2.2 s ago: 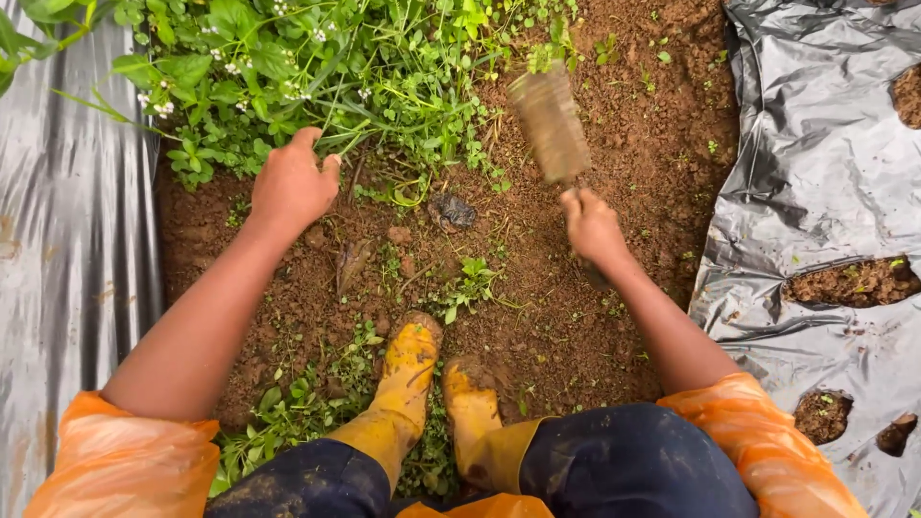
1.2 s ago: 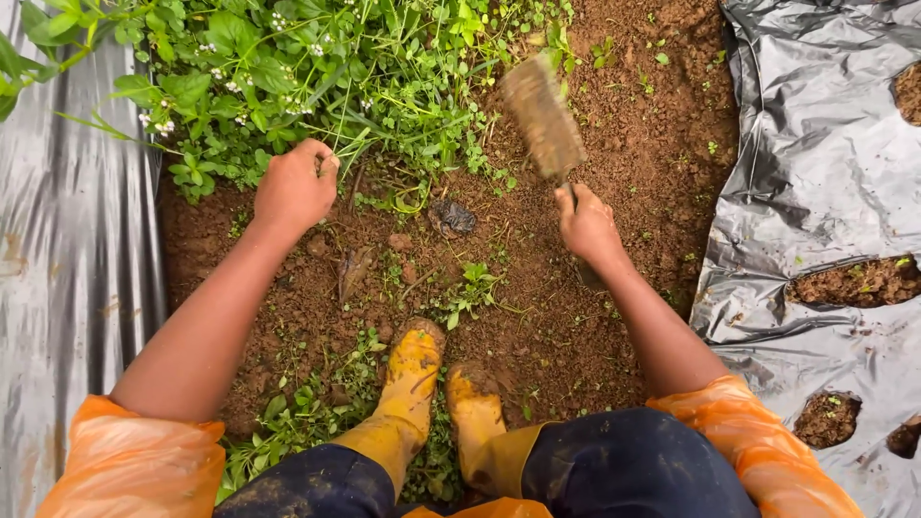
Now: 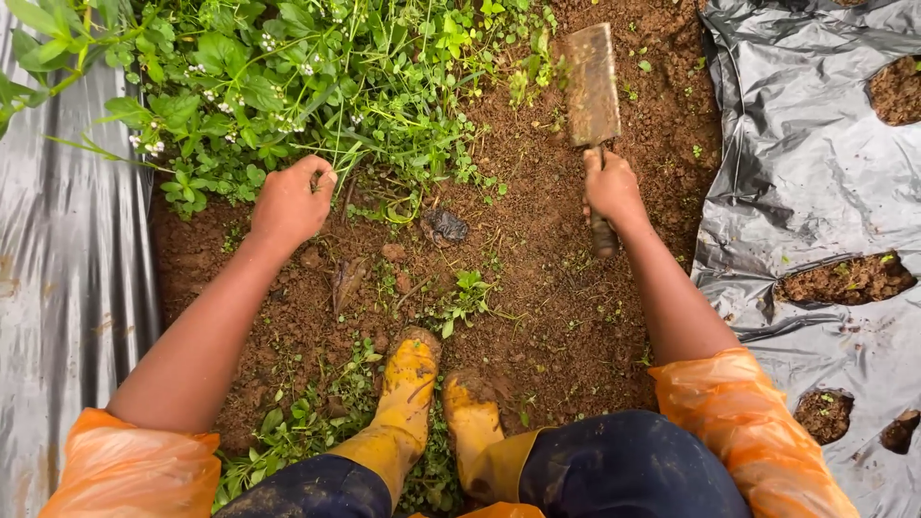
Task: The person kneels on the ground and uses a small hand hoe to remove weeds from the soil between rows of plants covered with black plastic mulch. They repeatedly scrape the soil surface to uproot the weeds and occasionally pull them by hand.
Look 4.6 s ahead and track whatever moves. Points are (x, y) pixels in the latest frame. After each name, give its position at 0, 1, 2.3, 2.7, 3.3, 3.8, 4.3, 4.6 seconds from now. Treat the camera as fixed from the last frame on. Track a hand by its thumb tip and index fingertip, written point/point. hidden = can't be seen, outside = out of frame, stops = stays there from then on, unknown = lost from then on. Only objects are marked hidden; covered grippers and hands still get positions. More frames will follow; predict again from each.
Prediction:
cleaver-shaped hand hoe: (594, 104) (499, 116) (565, 77) (537, 113) (533, 100) (522, 99) (475, 96) (470, 100)
right hand: (590, 156)/(589, 169) (519, 155)/(525, 161) (553, 145)/(565, 145) (546, 161)/(554, 164) (534, 158)/(537, 175) (528, 153)/(531, 162) (479, 144)/(489, 147) (477, 149)/(484, 150)

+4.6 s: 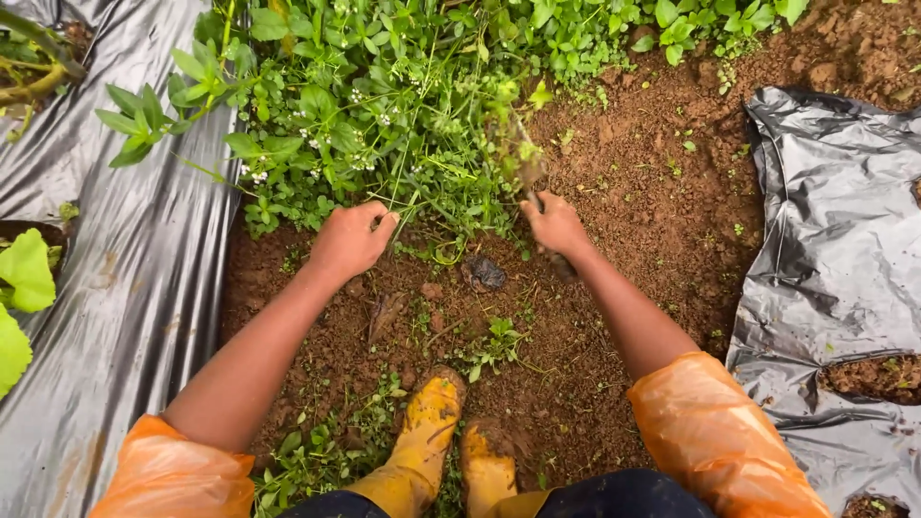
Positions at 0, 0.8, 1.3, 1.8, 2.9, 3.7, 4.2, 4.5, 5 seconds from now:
cleaver-shaped hand hoe: (522, 163) (505, 215) (538, 194) (550, 197) (515, 223) (514, 221) (509, 231) (510, 227) (509, 198)
clump of small-leaved green weeds: (463, 187) (463, 191) (470, 193) (469, 195) (472, 201) (463, 205) (465, 202) (464, 206) (453, 211)
left hand: (391, 221)/(388, 235) (390, 217)/(388, 233) (383, 218)/(373, 231) (382, 213)/(378, 237) stops
right hand: (523, 206)/(529, 208) (520, 254)/(523, 252) (533, 244)/(537, 248) (550, 256)/(559, 251) (523, 277)/(531, 278) (537, 269)/(539, 266) (519, 283)/(523, 279) (524, 280)/(521, 275) (529, 266)/(527, 263)

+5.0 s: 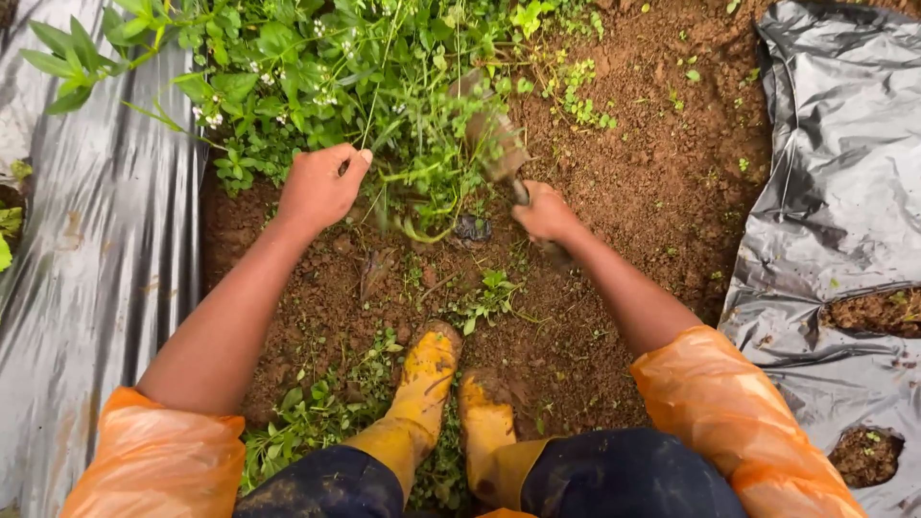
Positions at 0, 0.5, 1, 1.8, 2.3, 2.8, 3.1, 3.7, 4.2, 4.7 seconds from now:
cleaver-shaped hand hoe: (498, 142) (490, 190) (504, 275) (562, 205) (510, 178) (492, 193) (484, 196) (472, 227) (483, 281) (507, 275)
clump of small-leaved green weeds: (435, 155) (433, 164) (420, 247) (454, 215) (437, 215) (434, 223) (429, 226) (429, 235) (419, 273) (429, 241)
left hand: (359, 153)/(353, 186) (361, 152)/(355, 186) (353, 150)/(345, 186) (344, 157)/(342, 187) (351, 161)/(348, 191) (355, 156)/(352, 187) (360, 157)/(357, 186) (362, 160)/(352, 189) (367, 165)/(351, 134) (479, 286)/(503, 245)
right hand: (521, 214)/(519, 212) (518, 237)/(518, 235) (543, 309)/(533, 290) (582, 252)/(596, 251) (540, 225)/(552, 229) (516, 235)/(521, 252) (509, 234)/(515, 238) (497, 248)/(504, 253) (514, 322)/(522, 328) (524, 318)/(532, 316)

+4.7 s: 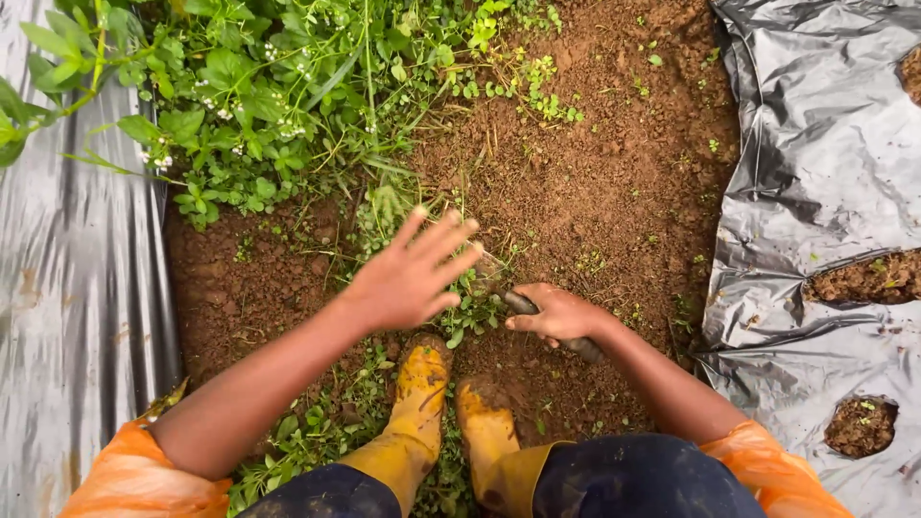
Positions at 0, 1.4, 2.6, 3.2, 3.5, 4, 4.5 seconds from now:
cleaver-shaped hand hoe: (489, 279) (468, 284) (446, 276) (463, 279) (495, 263) (590, 111) (550, 111)
clump of small-leaved green weeds: (399, 259) (364, 248) (365, 262) (372, 259) (368, 189) (356, 209) (353, 231)
left hand: (460, 296)/(480, 251) (403, 305)/(409, 264) (451, 355)/(465, 311) (444, 316)/(445, 269) (408, 278)/(395, 230) (358, 264)/(351, 235) (335, 253)/(328, 223)
right hand: (511, 321)/(519, 319) (520, 353)/(523, 345) (495, 355)/(492, 347) (510, 355)/(504, 345) (550, 335)/(541, 320) (592, 185)/(594, 190) (573, 175)/(577, 171)

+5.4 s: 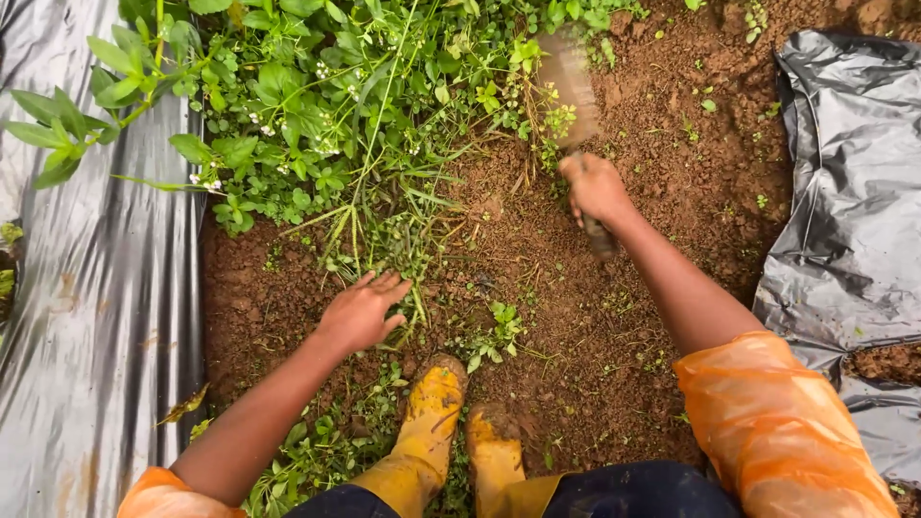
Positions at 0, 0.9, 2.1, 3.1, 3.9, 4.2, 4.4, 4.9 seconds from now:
cleaver-shaped hand hoe: (571, 105) (537, 225) (554, 85) (550, 118) (547, 182) (562, 189) (632, 128) (605, 122)
left hand: (402, 317)/(411, 284) (384, 290)/(397, 274) (408, 315)/(412, 279) (409, 323)/(409, 273) (399, 319)/(396, 276) stops
right hand: (568, 161)/(565, 178) (588, 279)/(596, 281) (567, 136)/(567, 157) (560, 178)/(556, 198) (571, 235)/(575, 242) (599, 247)/(603, 247) (636, 196)/(634, 208) (597, 186)/(596, 192)

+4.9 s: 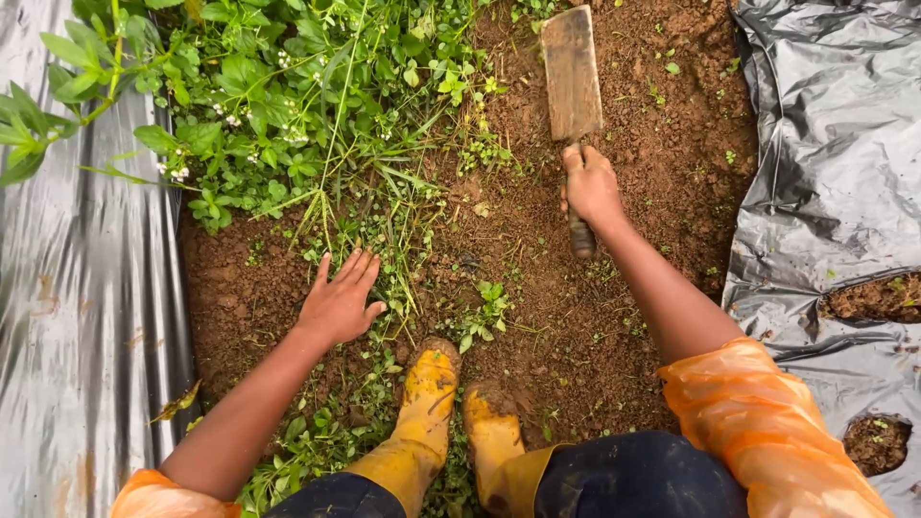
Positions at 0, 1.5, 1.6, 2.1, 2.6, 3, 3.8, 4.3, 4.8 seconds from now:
cleaver-shaped hand hoe: (573, 89) (539, 110) (521, 127) (545, 109) (495, 166) (469, 193) (446, 188) (446, 141) (422, 167)
left hand: (385, 303)/(379, 261) (382, 301)/(376, 265) (383, 302)/(376, 264) (385, 302)/(377, 265) (399, 317)/(391, 277) (387, 303)/(397, 282) (393, 332)/(378, 281) (386, 343)/(379, 299) (340, 332)/(345, 310)
right hand: (570, 154)/(570, 161) (542, 180)/(545, 184) (535, 193)/(537, 197) (550, 178)/(552, 182) (519, 211)/(520, 218) (488, 247)/(504, 239) (472, 225)/(480, 222) (457, 188)/(461, 204) (469, 225)/(472, 219)

